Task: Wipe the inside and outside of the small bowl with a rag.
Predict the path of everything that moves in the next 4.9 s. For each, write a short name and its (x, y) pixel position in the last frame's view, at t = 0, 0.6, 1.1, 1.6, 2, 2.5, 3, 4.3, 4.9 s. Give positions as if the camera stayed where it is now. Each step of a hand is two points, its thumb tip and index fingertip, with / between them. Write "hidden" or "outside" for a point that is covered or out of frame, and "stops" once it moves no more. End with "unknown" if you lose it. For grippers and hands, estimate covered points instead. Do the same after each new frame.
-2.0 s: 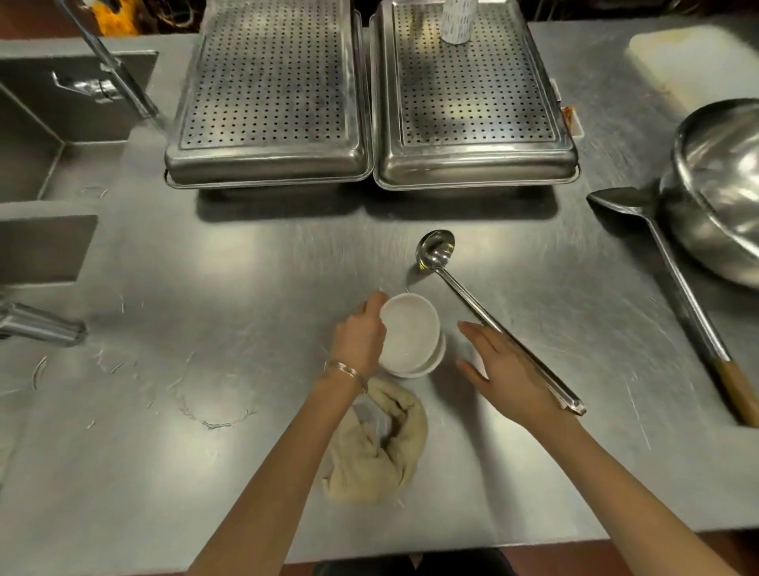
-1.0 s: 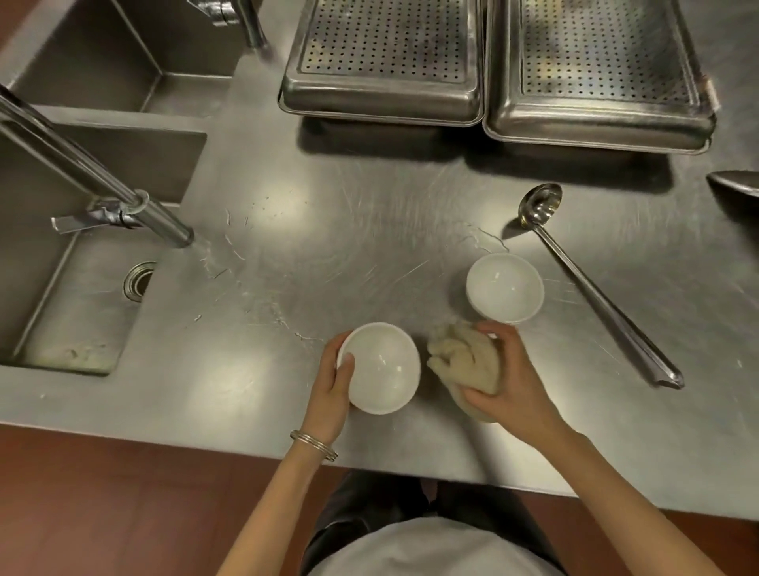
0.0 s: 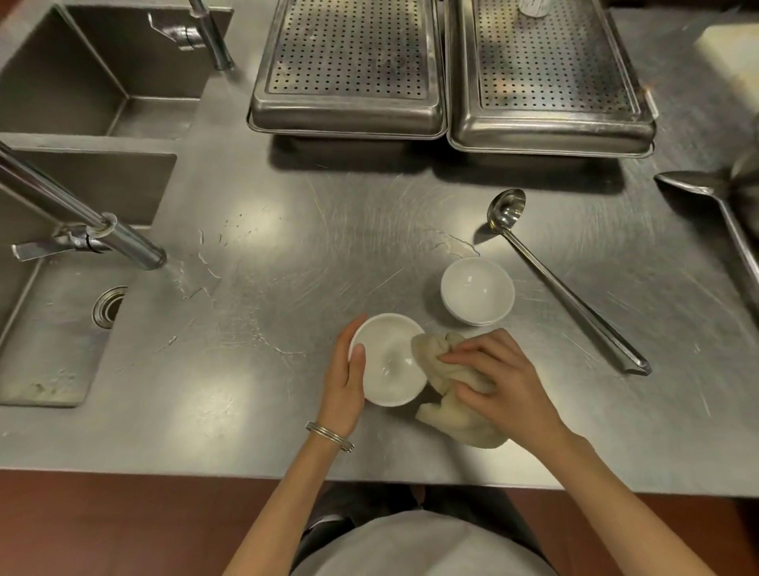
small white bowl: (389, 359) (408, 372) (401, 370) (400, 329) (408, 340) (395, 335) (406, 323) (413, 352) (413, 347)
beige rag: (460, 392) (458, 398) (481, 411) (449, 382) (449, 382) (463, 396) (458, 378) (451, 403) (454, 400)
left hand: (362, 342)/(365, 317) (390, 349)/(400, 327) (374, 348)/(386, 325) (371, 314)/(378, 290) (386, 322)/(394, 297) (366, 318)/(372, 295) (373, 299)/(384, 276) (388, 367)/(403, 315) (388, 360)/(398, 304)
right hand: (450, 376)/(439, 354) (419, 381)/(411, 363) (436, 391)/(428, 387) (414, 360)/(397, 344) (411, 343)/(397, 317) (437, 362)/(404, 354) (465, 359)/(431, 359) (423, 348)/(428, 338) (421, 340)/(430, 330)

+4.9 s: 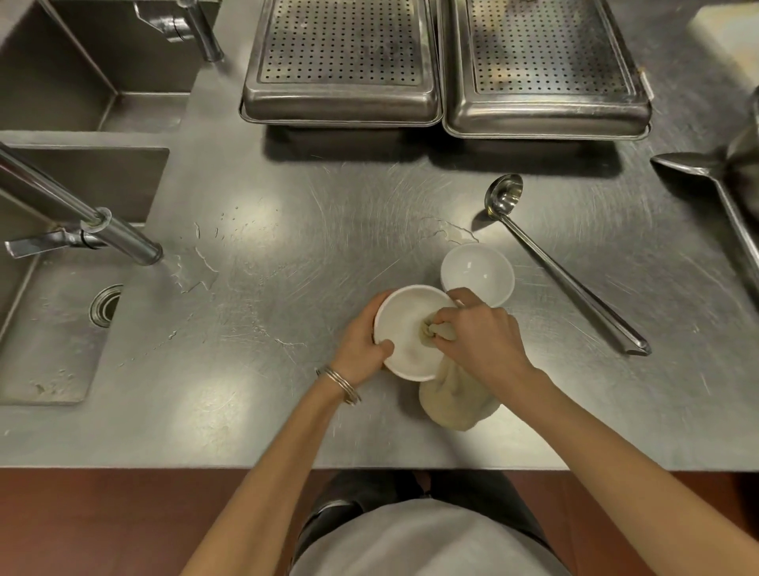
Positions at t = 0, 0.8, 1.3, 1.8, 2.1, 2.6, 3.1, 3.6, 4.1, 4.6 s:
small white bowl: (415, 333) (415, 342) (412, 337) (425, 354) (414, 350) (416, 332) (398, 337) (418, 346) (423, 328) (415, 336)
beige rag: (457, 386) (465, 385) (454, 392) (471, 382) (459, 405) (453, 380) (485, 395) (485, 406) (486, 394) (484, 356)
left hand: (391, 346)/(398, 291) (400, 335)/(398, 295) (393, 322)/(401, 291) (390, 349)/(405, 307) (379, 350)/(392, 309) (395, 325)/(390, 298) (370, 327)/(375, 293) (401, 323)/(399, 291) (417, 365)/(426, 354) (407, 352)/(405, 317)
right hand: (423, 326)/(431, 316) (428, 322)/(437, 310) (405, 347)/(402, 334) (450, 344)/(441, 328) (448, 388)/(435, 368) (401, 328)/(391, 316) (464, 350)/(451, 343) (450, 363)/(438, 336) (458, 351)/(450, 340) (474, 318)/(484, 299)

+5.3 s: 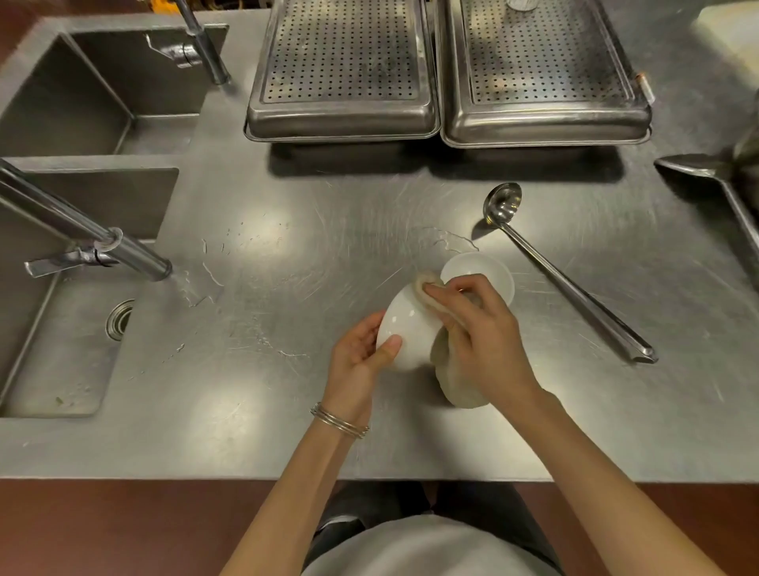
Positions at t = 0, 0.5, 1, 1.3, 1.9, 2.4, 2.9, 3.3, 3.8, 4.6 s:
small white bowl: (410, 329) (408, 303) (410, 335) (409, 344) (417, 326) (418, 318) (400, 307) (398, 307) (423, 320) (492, 337)
beige rag: (457, 356) (484, 346) (466, 357) (468, 366) (462, 361) (463, 349) (443, 317) (469, 361) (477, 381) (463, 382)
left hand: (403, 338)/(397, 311) (390, 313)/(391, 278) (387, 341)/(392, 308) (402, 339)/(411, 328) (417, 339)/(414, 309) (402, 329)/(401, 305) (390, 304)/(397, 290) (377, 296)/(385, 279) (419, 345)/(415, 325) (471, 371)/(454, 308)
right hand: (437, 310)/(420, 293) (506, 302)/(491, 270) (448, 323)/(447, 280) (437, 328)/(436, 294) (461, 305)/(441, 280) (456, 285)/(444, 264) (411, 320)/(404, 290) (504, 326)/(492, 283) (500, 328)/(489, 315) (528, 353)/(524, 319)

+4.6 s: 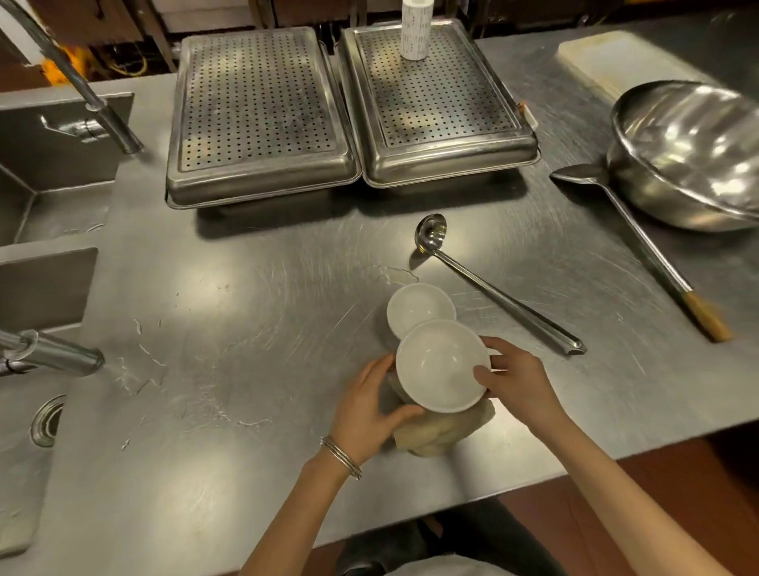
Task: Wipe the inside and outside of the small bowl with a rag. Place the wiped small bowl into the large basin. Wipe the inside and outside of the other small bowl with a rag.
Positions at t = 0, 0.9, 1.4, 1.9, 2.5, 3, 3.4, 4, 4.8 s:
small white bowl: (442, 366) (722, 279) outside (751, 154) (674, 180) (679, 171) stops
left hand: (428, 406)/(403, 346) (623, 306)/(590, 267) (723, 266)/(685, 234) (748, 187)/(688, 188) (728, 196)/(682, 198) (731, 205)/(699, 200) (661, 309)/(637, 279) (501, 397)/(471, 367) (398, 354)/(401, 347)
right hand: (476, 373)/(467, 342) outside/(748, 255) outside outside (702, 184)/(690, 172) (743, 173)/(738, 148) (722, 295)/(711, 260) (590, 372)/(560, 348) (454, 432)/(432, 407)

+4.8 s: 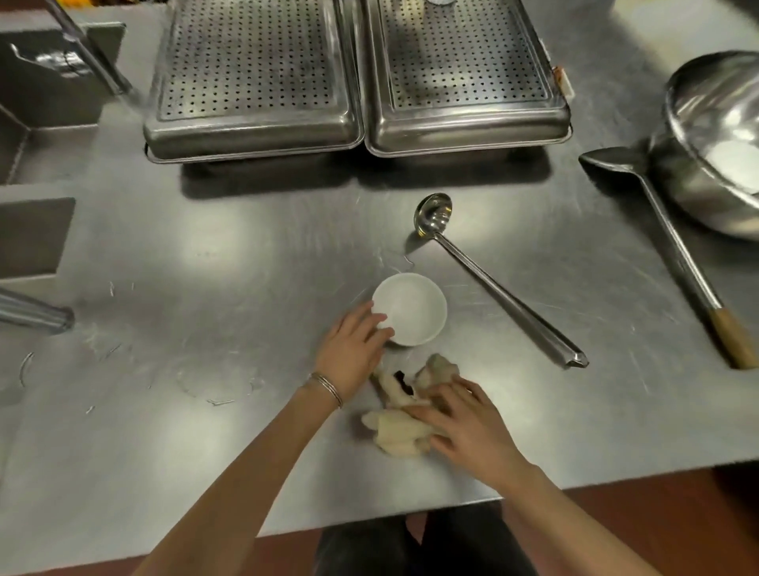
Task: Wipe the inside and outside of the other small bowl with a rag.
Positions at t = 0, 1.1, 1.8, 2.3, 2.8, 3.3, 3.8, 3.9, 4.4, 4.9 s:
small white bowl: (409, 309) (400, 334) (383, 326) (383, 348) (388, 374) (391, 364) (388, 359) (384, 351) (389, 345) (394, 354)
beige rag: (413, 407) (463, 396) (455, 375) (424, 399) (438, 403) (441, 406) (434, 393) (430, 388) (440, 398) (446, 410)
left hand: (379, 347)/(384, 339) (374, 355)/(362, 315) (376, 369)/(336, 297) (384, 388)/(352, 319) (380, 405)/(361, 338) (377, 391)/(366, 328) (373, 379)/(365, 319) (368, 374)/(362, 315) (372, 371)/(365, 319) (370, 377)/(365, 320)
right hand: (427, 438)/(408, 409) (484, 378)/(488, 380) (460, 328)/(455, 319) (391, 361)/(382, 339) (416, 400)/(395, 386) (420, 392)/(398, 387) (396, 360)/(367, 349) (411, 368)/(386, 334) (426, 371)/(394, 347) (423, 394)/(395, 391)

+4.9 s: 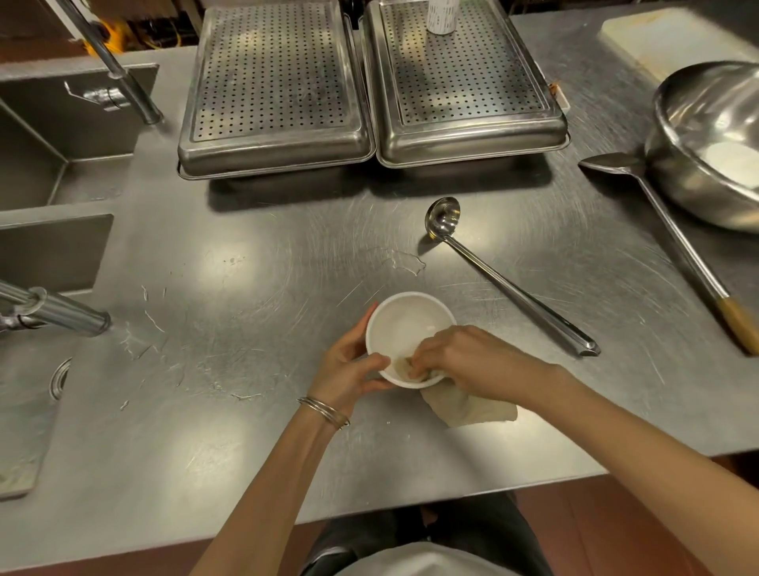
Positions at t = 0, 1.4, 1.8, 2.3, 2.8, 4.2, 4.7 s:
small white bowl: (412, 340) (408, 334) (405, 351) (413, 364) (412, 350) (416, 362) (410, 359)
beige rag: (463, 398) (452, 387) (459, 395) (454, 378) (461, 392) (469, 389) (467, 384)
left hand: (390, 360)/(384, 306) (413, 366)/(379, 319) (378, 376)/(385, 317) (391, 377)/(401, 326) (393, 378)/(389, 323) (391, 382)/(392, 334) (384, 381)/(384, 336)
right hand: (440, 377)/(414, 375) (435, 381)/(410, 357) (443, 372)/(427, 374) (428, 374)/(407, 357) (440, 340)/(432, 318) (473, 366)/(447, 355) (481, 382)/(475, 352)

